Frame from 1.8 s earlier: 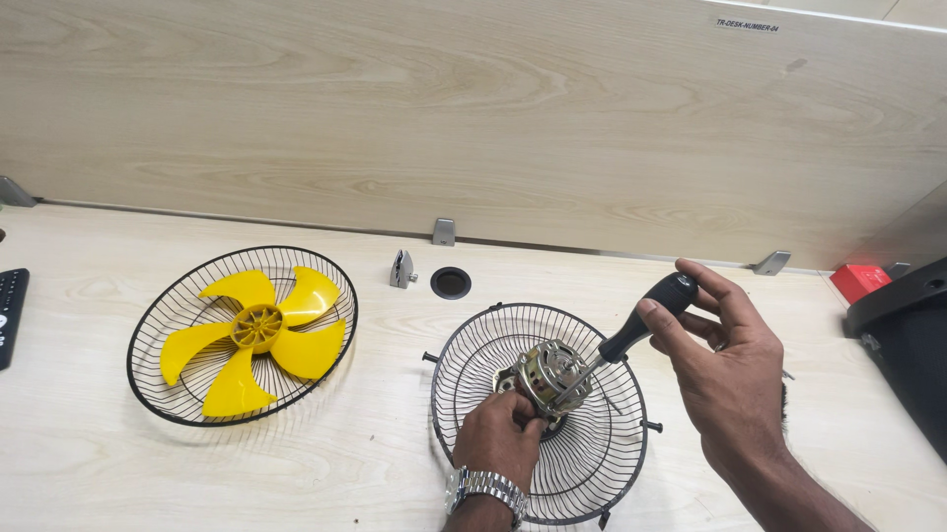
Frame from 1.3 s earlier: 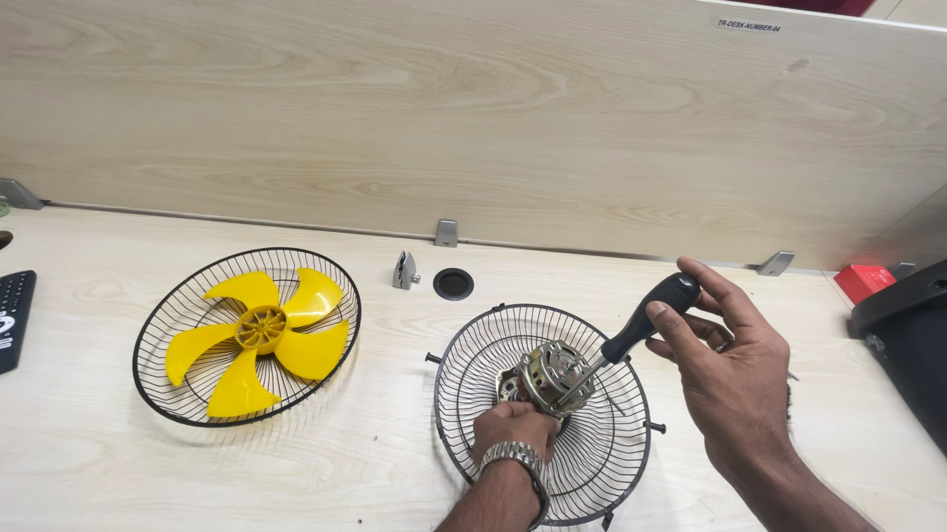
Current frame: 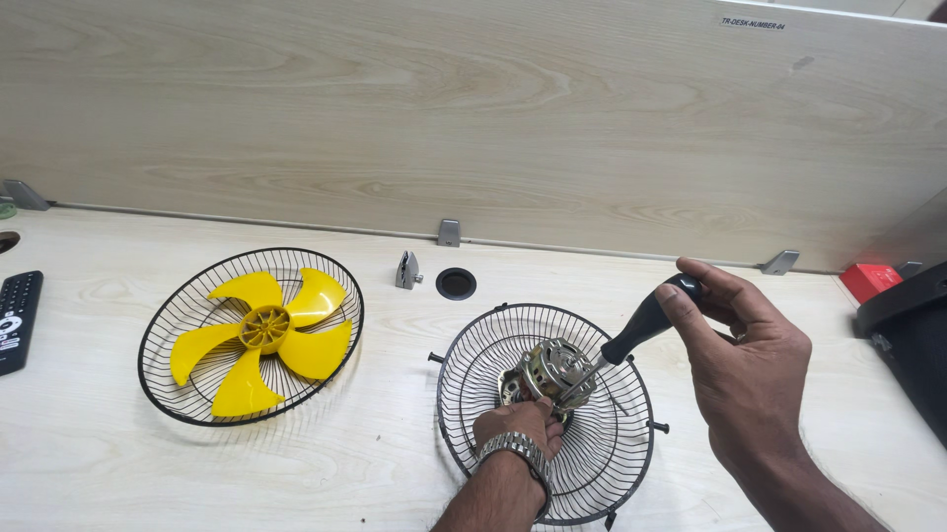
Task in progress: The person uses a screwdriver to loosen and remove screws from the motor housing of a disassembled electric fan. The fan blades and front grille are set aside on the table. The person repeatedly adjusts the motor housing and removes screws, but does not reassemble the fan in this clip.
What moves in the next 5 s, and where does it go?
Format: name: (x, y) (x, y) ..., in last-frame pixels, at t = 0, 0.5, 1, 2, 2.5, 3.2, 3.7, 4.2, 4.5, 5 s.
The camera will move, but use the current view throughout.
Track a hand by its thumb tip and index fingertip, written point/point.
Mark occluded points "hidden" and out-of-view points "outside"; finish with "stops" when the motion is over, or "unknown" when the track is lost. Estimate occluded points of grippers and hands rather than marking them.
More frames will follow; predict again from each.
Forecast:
left hand: (544, 402)/(542, 409) (545, 401)/(544, 407) (547, 403)/(543, 409) (548, 404)/(543, 410) (547, 403)/(545, 408) (547, 402)/(546, 408) (547, 405)/(546, 412) (544, 391)/(546, 408) (549, 375)/(542, 403) (558, 360)/(538, 397)
right hand: (669, 305)/(683, 274) (682, 296)/(692, 261) (688, 300)/(686, 268) (673, 309)/(682, 285) (690, 303)/(711, 262) (661, 314)/(674, 273) (658, 323)/(665, 276) (668, 325)/(685, 273) (670, 331)/(692, 281) (669, 325)/(684, 276)

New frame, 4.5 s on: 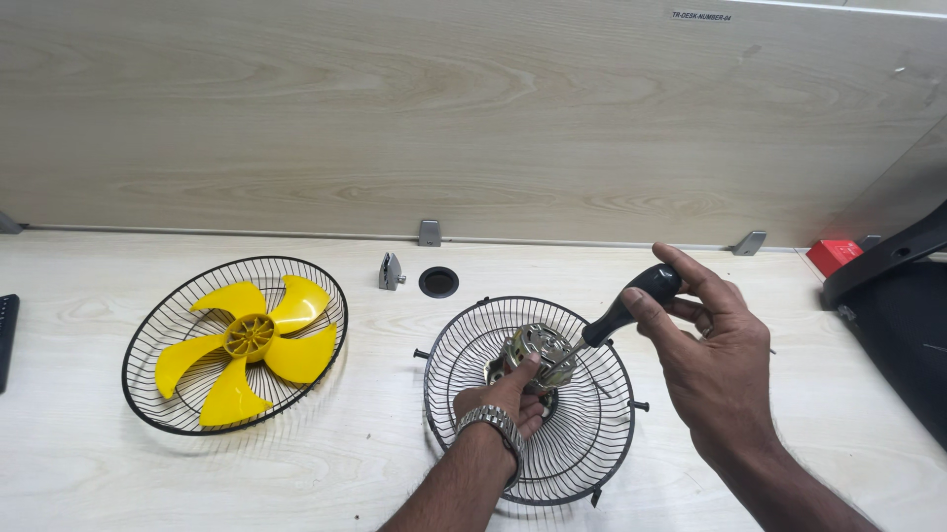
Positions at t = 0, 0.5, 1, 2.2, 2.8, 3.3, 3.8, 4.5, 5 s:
left hand: (531, 362)/(525, 390) (538, 347)/(522, 385) (539, 351)/(531, 384) (532, 347)/(526, 386) (534, 347)/(530, 387) (535, 343)/(531, 386) (519, 393)/(533, 392) stops
right hand: (638, 308)/(656, 261) (636, 302)/(648, 256) (644, 300)/(655, 248) (634, 293)/(648, 254) (652, 290)/(656, 246) (649, 290)/(655, 251) (658, 301)/(660, 257) (649, 305)/(673, 270) (636, 298)/(651, 258)

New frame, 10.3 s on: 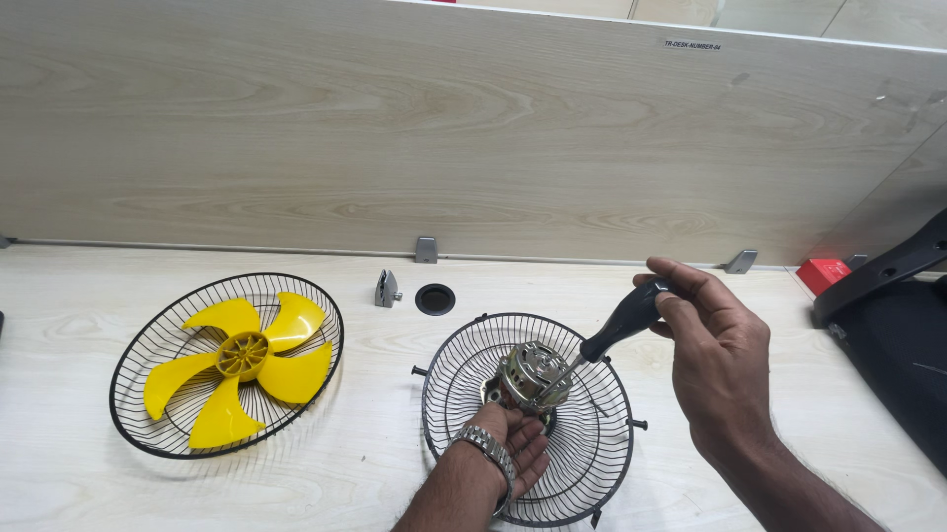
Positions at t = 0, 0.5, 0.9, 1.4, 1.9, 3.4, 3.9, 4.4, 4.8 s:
right hand: (666, 296)/(653, 266) (652, 291)/(646, 269) (664, 284)/(646, 263) (635, 291)/(633, 264) (650, 299)/(654, 267) (633, 299)/(641, 269) (630, 310)/(637, 278) (646, 299)/(647, 257) (635, 307)/(645, 266)

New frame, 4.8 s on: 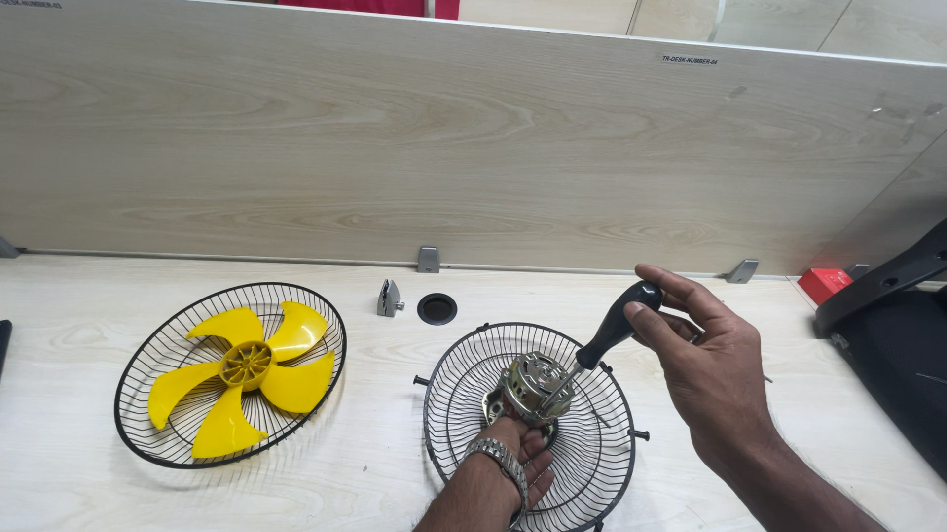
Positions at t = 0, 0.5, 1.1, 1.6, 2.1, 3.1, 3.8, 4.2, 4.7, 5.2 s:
black-handled screwdriver: (599, 344) (602, 344) (609, 343) (609, 344) (603, 342) (603, 341) (607, 341) (604, 341) (622, 366) (629, 433)
right hand: (635, 319)/(644, 278) (642, 309)/(648, 272) (640, 309)/(652, 280) (639, 311)/(643, 276) (642, 311)/(646, 269) (634, 311)/(643, 273) (639, 308)/(646, 275) (638, 310)/(645, 268) (659, 306)/(662, 283) (611, 358)/(582, 345)

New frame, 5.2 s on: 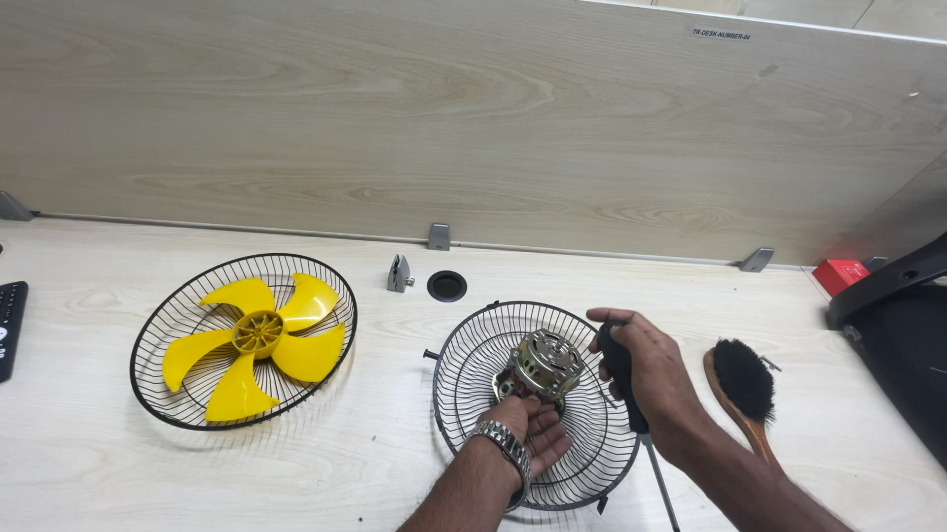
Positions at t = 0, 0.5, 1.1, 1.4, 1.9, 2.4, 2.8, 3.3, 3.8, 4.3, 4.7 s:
black-handled screwdriver: (636, 414) (612, 403) (633, 329) (622, 326) (620, 322) stops
left hand: (528, 401)/(551, 411) (527, 404)/(546, 411) (526, 408)/(547, 413) (523, 404)/(544, 413) (539, 379)/(552, 405) (543, 393)/(553, 405) stops
right hand: (622, 339)/(592, 326) (598, 337)/(597, 317) (677, 270)/(696, 249) (661, 275)/(681, 252) (659, 272)/(677, 248) (659, 269)/(678, 247) (659, 272)/(676, 247) (658, 269)/(673, 246) (639, 272)/(649, 246) (683, 255)/(665, 230) (672, 261)/(666, 233)

